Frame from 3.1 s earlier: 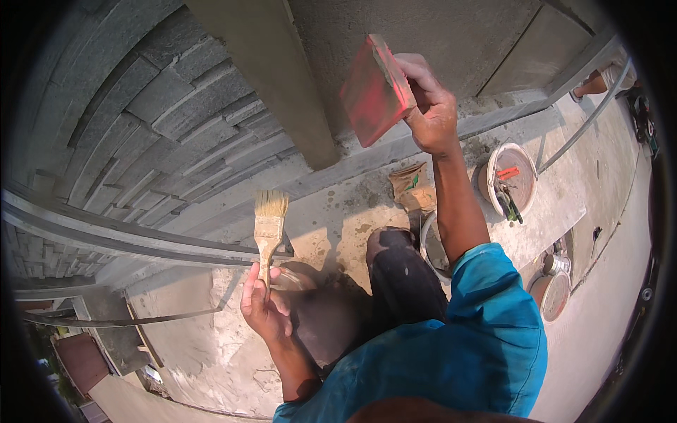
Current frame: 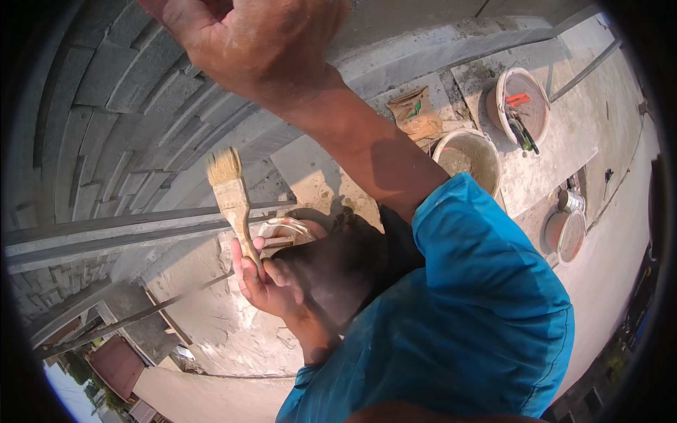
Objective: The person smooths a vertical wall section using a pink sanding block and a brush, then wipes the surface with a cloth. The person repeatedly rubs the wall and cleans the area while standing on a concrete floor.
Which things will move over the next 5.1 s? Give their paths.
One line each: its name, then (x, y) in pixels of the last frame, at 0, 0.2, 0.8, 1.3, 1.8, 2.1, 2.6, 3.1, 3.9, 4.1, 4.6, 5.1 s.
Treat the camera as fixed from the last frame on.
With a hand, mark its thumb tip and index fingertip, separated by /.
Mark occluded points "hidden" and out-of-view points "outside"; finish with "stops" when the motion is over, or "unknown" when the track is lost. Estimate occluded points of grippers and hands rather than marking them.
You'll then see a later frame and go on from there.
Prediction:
wooden-handled paint brush: (234, 205) (205, 228) (194, 242) (204, 235) (212, 230) (214, 227) (219, 228) (214, 227) (205, 226) (202, 231) (203, 228) (212, 221)
pink plastering float block: (157, 8) (193, 11) (266, 27) (363, 117) (359, 112) (353, 109) (347, 95) (341, 125) (318, 110) (321, 98) (312, 94) (312, 109)
left hand: (237, 271)/(232, 245) (222, 278)/(212, 252) (219, 292)/(204, 266) (226, 291)/(212, 260) (237, 293)/(216, 263) (237, 292)/(219, 259) (235, 293)/(225, 259) (232, 289)/(221, 255) (232, 286)/(216, 251) stops
right hand: outside outside (263, 63)/(284, 43) (364, 105)/(364, 91) (357, 88)/(349, 76) (349, 83)/(344, 75) (333, 53)/(324, 46) (340, 131)/(355, 113) (318, 120)/(329, 105) (320, 112)/(334, 97) (312, 108)/(323, 94) (309, 118)/(315, 104)

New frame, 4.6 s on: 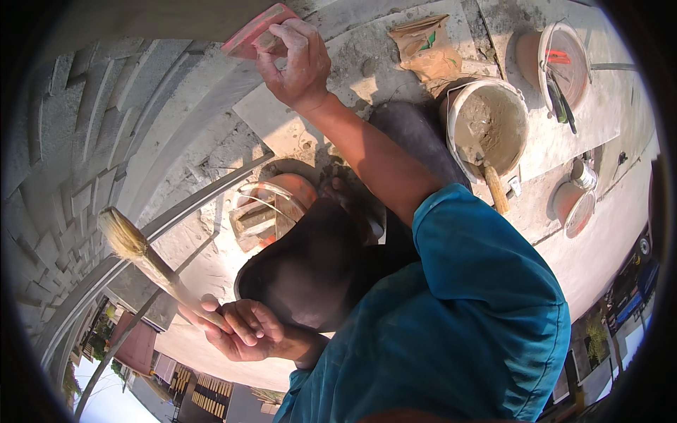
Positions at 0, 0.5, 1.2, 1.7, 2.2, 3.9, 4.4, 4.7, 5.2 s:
wooden-handled paint brush: (154, 266) (161, 254) (173, 253) (172, 238) (189, 250) (184, 227) (177, 243) (177, 251) (185, 239)
pink plastering float block: (259, 32) (261, 56) outside (236, 40) hidden hidden hidden (104, 102) (277, 129)
left hand: (202, 327)/(174, 293) (203, 324)/(176, 289) (205, 317)/(184, 282) (206, 315)/(188, 279) (215, 315)/(199, 278) (210, 300)/(200, 262) (209, 310)/(194, 273) (212, 315)/(197, 281) (206, 311)/(195, 274)
right hand: (265, 51)/(276, 30) (261, 67)/(263, 49) (221, 22)/outside (237, 54)/(237, 40) unknown

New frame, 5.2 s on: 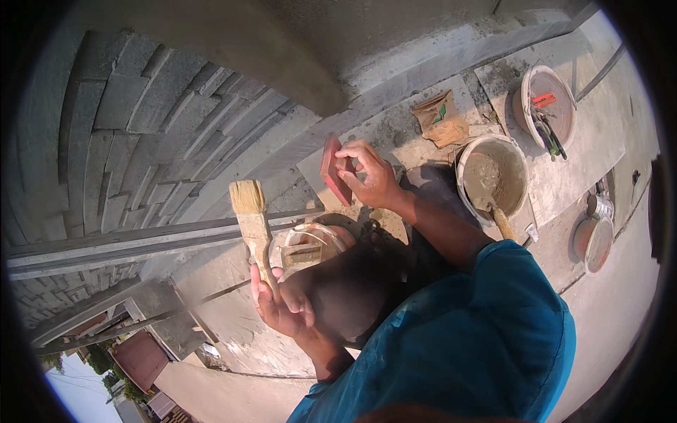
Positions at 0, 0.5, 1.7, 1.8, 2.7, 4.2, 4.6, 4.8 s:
wooden-handled paint brush: (255, 233) (308, 225) (310, 221) (311, 221) (292, 215) (284, 217) (274, 222) (268, 227)
pink plastering float block: (335, 169) (324, 54) (303, 35) (299, 38) (285, 63) (336, 113) (286, 79) (259, 63)
left hand: (253, 292)/(253, 263) (283, 282)/(287, 258) (283, 279)/(289, 255) (284, 279)/(290, 256) (276, 276)/(282, 252) (276, 280)/(280, 254) (271, 282)/(274, 255) (267, 284)/(269, 258)
right hand: (342, 175)/(340, 156) (341, 55)/(325, 28) (311, 25)/outside (304, 23)/outside (282, 70)/(268, 60) (335, 116)/(330, 110) unknown

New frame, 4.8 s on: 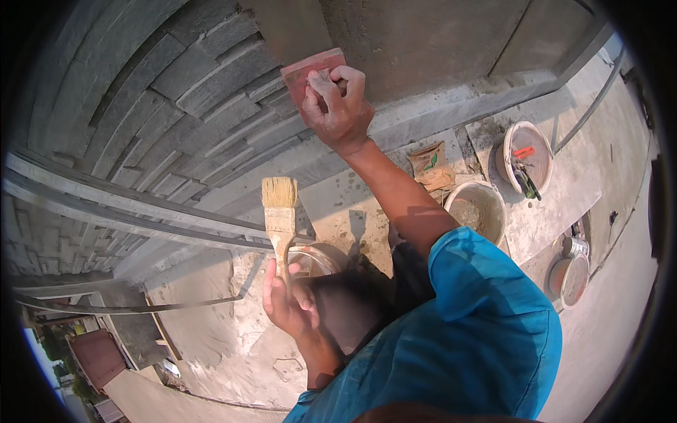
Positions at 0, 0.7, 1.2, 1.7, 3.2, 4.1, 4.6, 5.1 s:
wooden-handled paint brush: (279, 227) (246, 240) (225, 254) (225, 252) (301, 235) (298, 239) (303, 222) (301, 225)
pink plastering float block: (314, 82) (327, 109) (268, 6) (328, 196) outside (319, 30) (342, 62) hidden
left hand: (270, 280)/(272, 259) (245, 293)/(241, 269) (235, 300)/(226, 271) (236, 299)/(230, 270) (272, 276)/(280, 256) (272, 288)/(277, 266) (275, 275)/(283, 251) (274, 276)/(282, 253)
right hand: (321, 93)/(322, 82) (324, 118)/(332, 109) (225, 14)/outside (334, 211)/(339, 192) unknown

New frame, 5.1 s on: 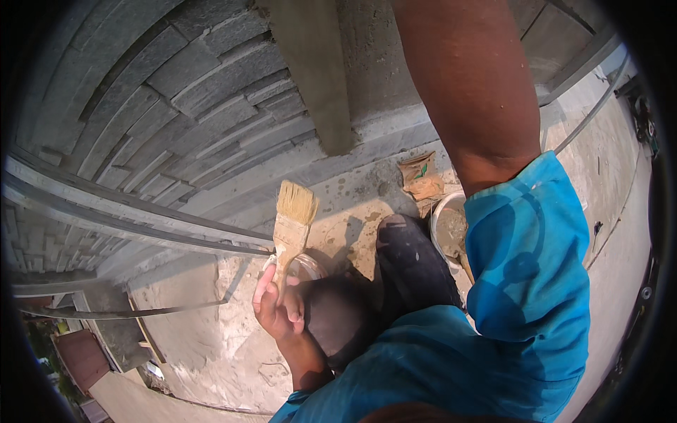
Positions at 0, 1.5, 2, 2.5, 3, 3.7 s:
wooden-handled paint brush: (289, 236) (242, 228) (270, 230) (276, 233) stops
pink plastering float block: hidden (462, 227) (419, 88) (353, 24) (350, 47) (372, 62)
left hand: (263, 288)/(270, 265) (240, 287)/(243, 255) (251, 281)/(255, 257) (257, 283)/(261, 262) stops

